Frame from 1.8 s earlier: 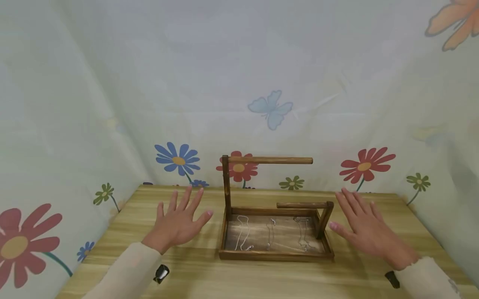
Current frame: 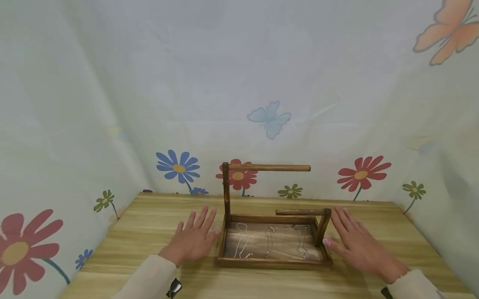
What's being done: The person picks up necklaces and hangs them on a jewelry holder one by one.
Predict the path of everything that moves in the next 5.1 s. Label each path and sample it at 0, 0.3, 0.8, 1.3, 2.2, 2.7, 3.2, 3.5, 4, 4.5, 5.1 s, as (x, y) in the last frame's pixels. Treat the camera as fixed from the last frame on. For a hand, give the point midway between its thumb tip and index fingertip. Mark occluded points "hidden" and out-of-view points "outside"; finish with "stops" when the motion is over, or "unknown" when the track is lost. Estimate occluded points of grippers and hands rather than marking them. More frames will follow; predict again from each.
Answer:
left hand: (214, 216) (218, 219) (222, 225) unknown
right hand: (320, 221) (319, 224) (317, 230) (316, 234) (322, 235) (323, 236) (319, 239) (315, 238) (310, 241) (303, 240) (296, 240)

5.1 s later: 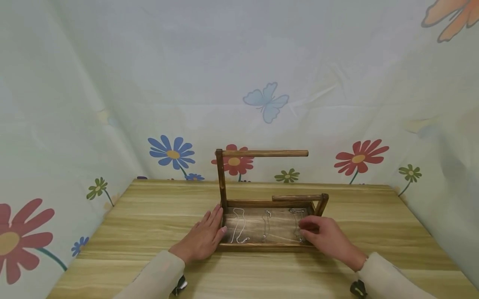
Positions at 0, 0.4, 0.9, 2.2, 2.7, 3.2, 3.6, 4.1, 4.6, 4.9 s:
thin gold pendant necklace: (297, 224) (297, 224) (297, 224) (297, 214) (296, 222) (293, 224) (290, 224) (291, 224) (289, 228) (287, 228)
right hand: (292, 225) (289, 227) (287, 228) (294, 230) (289, 221) (285, 224) (280, 224) (283, 224) (279, 220) (277, 215)

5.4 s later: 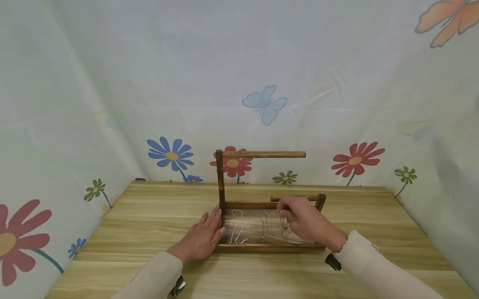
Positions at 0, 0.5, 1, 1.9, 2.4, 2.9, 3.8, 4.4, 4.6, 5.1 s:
thin gold pendant necklace: (284, 225) (282, 222) (280, 222) (276, 219) (273, 214) (269, 207) (259, 196) (253, 192) (252, 190) (254, 188)
right hand: (274, 211) (272, 208) (273, 203) (271, 192) (269, 185) (264, 176) (253, 169) (248, 162) (247, 160) (247, 157)

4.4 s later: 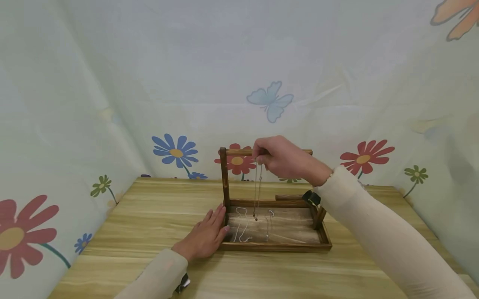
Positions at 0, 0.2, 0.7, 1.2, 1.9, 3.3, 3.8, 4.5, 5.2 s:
thin gold pendant necklace: (257, 191) (257, 189) (258, 186) (262, 185) (274, 186) (297, 181) (304, 180) (309, 173) (308, 171)
right hand: (252, 160) (251, 158) (252, 155) (256, 154) (269, 153) (296, 149) (302, 147) (307, 145) (306, 143)

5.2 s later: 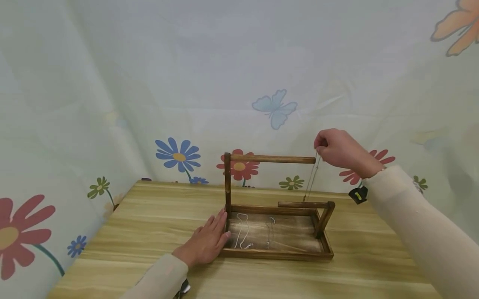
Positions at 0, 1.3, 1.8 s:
thin gold pendant necklace: (311, 178) (301, 174) (290, 173)
right hand: (309, 149) (300, 147) (285, 146)

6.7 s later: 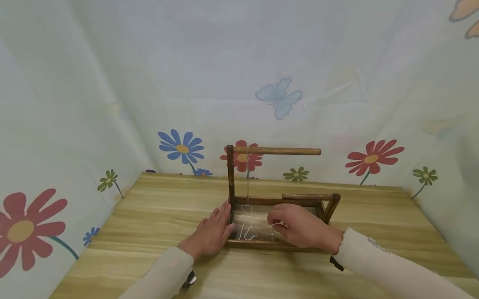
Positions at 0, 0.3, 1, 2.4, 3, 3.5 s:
right hand: (266, 227) (267, 230) (267, 230) (268, 215) (261, 216) (259, 218)

